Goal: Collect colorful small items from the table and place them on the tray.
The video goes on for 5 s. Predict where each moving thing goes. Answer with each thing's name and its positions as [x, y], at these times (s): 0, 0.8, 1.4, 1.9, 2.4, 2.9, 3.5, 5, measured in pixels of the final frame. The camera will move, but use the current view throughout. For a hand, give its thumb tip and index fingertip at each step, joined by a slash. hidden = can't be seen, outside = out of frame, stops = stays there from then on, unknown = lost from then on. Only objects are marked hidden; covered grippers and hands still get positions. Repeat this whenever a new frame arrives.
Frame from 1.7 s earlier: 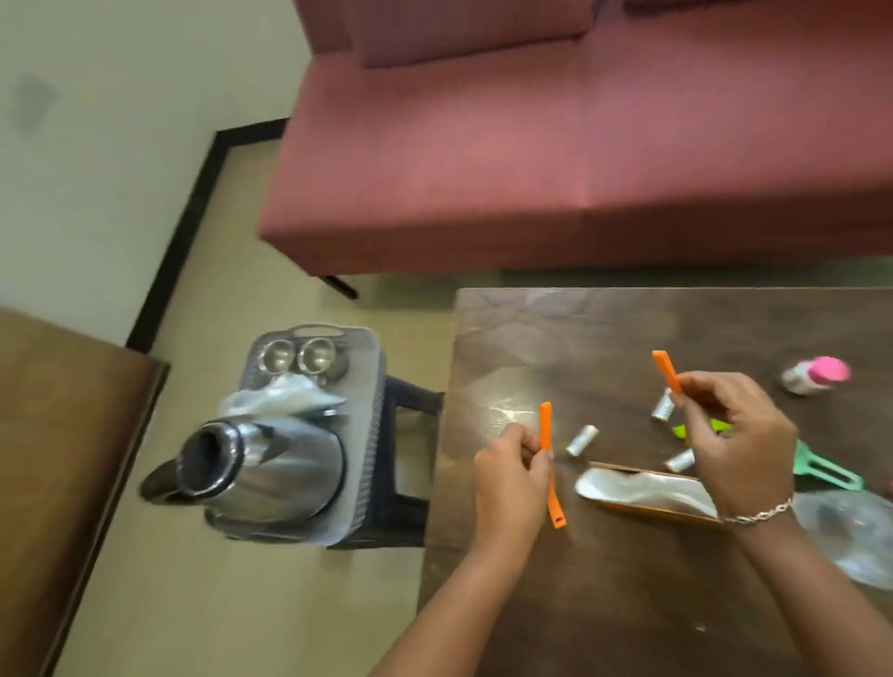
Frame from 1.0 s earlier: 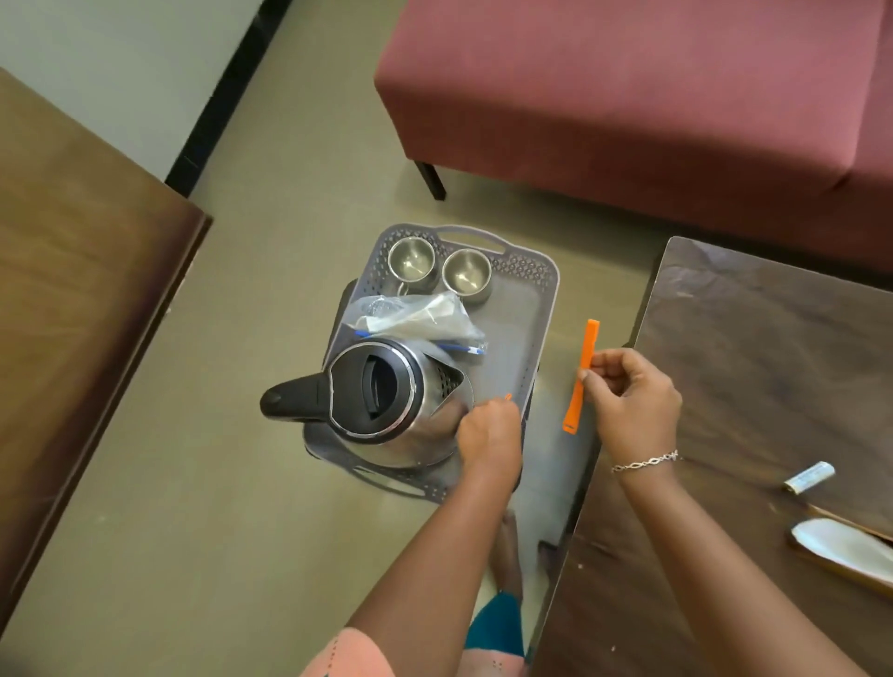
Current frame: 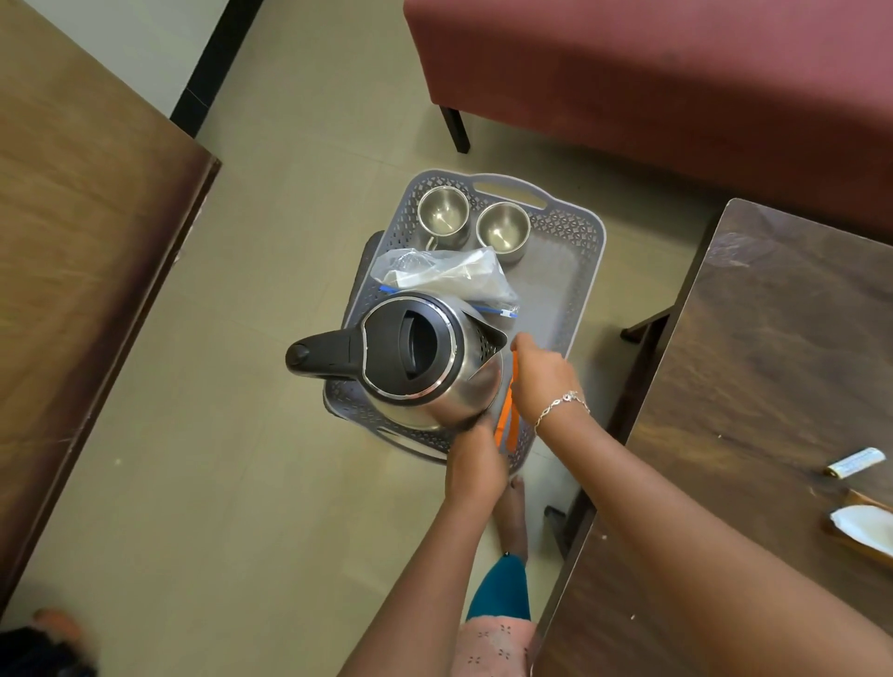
orange bag clip: [513, 405] [517, 417] [529, 426] stops
lime green bag clip: outside outside outside outside outside outside [853, 403] [534, 341]
pink bag clip: hidden hidden hidden outside outside outside outside [552, 329]
left hand: [496, 442]/[501, 428] [492, 441]/[509, 414] [738, 527]/[726, 450] outside outside outside [837, 420]/[836, 405] [529, 366]/[512, 335]
right hand: [529, 371]/[519, 349] [544, 369]/[543, 377] [769, 457]/[775, 407] outside outside outside outside [565, 303]/[556, 304]

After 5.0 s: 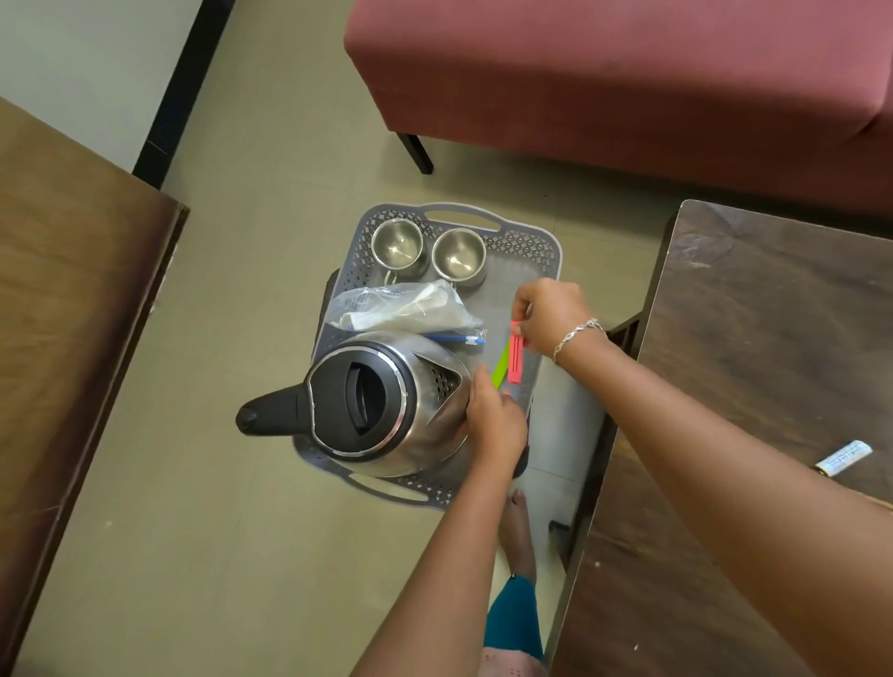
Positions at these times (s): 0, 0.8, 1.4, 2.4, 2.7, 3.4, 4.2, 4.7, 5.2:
pink bag clip: [515, 353] [513, 384] hidden hidden hidden [520, 360] stops
white battery: [843, 458] [843, 458] [843, 458] [858, 451] [842, 449] [645, 374] [554, 341] [514, 326] [514, 326]
white battery: outside outside outside outside outside [801, 402] [576, 267] [492, 292] [504, 313]
left hand: [499, 392]/[479, 361] [519, 389]/[503, 371] [609, 388]/[579, 339] [869, 450]/[853, 439] [848, 450]/[827, 443] [641, 384]/[642, 377] [503, 313]/[509, 304] [504, 340]/[482, 297] [521, 340]/[474, 300]
right hand: [527, 324]/[519, 326] [519, 334]/[512, 330] [709, 378]/[722, 307] outside outside [792, 411]/[793, 398] [575, 279]/[574, 265] [511, 288]/[512, 292] [514, 298]/[515, 302]

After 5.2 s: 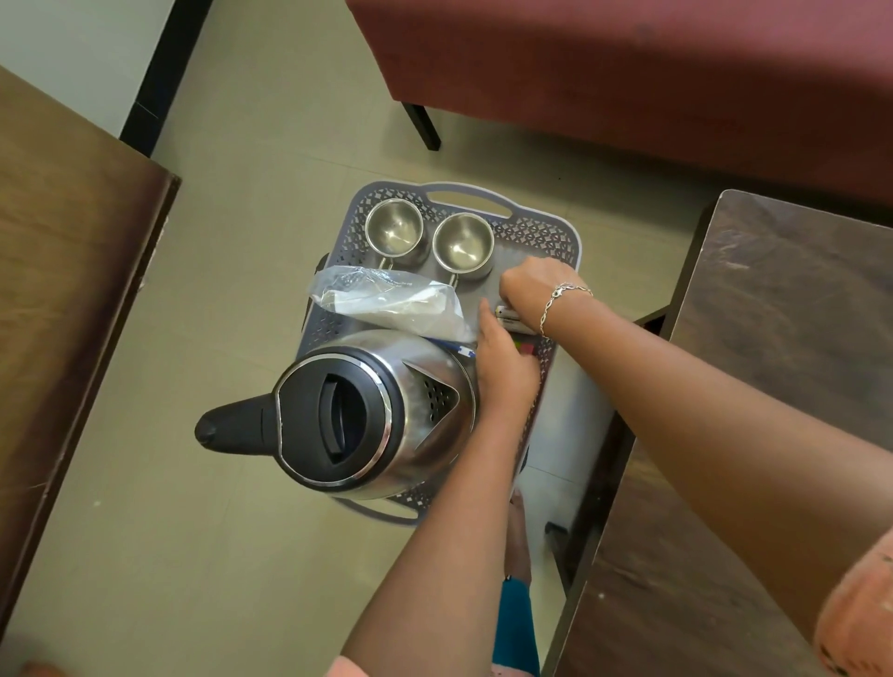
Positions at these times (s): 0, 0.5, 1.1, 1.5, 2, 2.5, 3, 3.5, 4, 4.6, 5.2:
white battery: [511, 313] [530, 320] stops
white battery: outside outside outside outside outside outside outside [565, 311] [530, 294] [528, 311] hidden
white battery: outside outside outside outside outside outside outside outside [859, 415] [535, 261] [515, 299]
left hand: [529, 343]/[478, 296] [518, 345]/[499, 296] outside/[883, 353] outside outside outside outside [549, 315]/[552, 311] [511, 287]/[516, 277] [511, 327]/[523, 307] [516, 332]/[485, 273]
right hand: [523, 296]/[524, 300] [604, 291]/[579, 267] outside outside outside outside outside outside [845, 432]/[857, 385] [552, 263]/[542, 260] [524, 284]/[532, 295]

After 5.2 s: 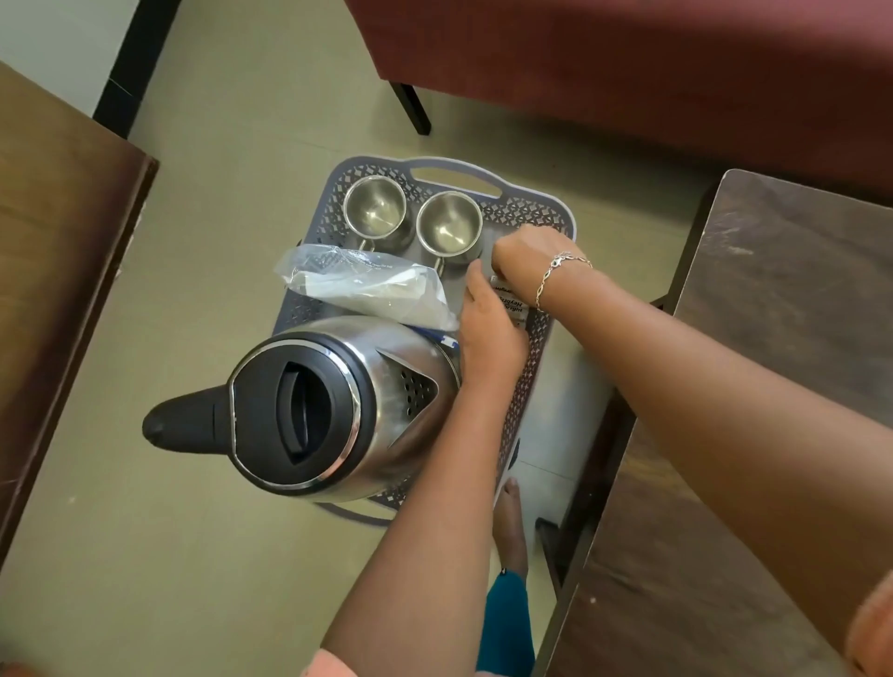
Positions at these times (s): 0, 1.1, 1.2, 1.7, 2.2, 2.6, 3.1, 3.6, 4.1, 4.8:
small white bottle with pink cap: outside outside outside outside outside outside outside [659, 248] [505, 250] [503, 251]
mint green measuring scoop: outside outside outside outside outside outside outside [534, 407] [514, 377] [526, 392]
left hand: [505, 321]/[474, 257] outside outside outside outside outside outside [539, 447]/[516, 400] [524, 409]/[502, 369] [539, 393]/[526, 365]
right hand: [515, 269]/[523, 281] outside outside outside outside outside outside [673, 252]/[665, 206] [530, 247]/[512, 232] [582, 385]/[527, 379]

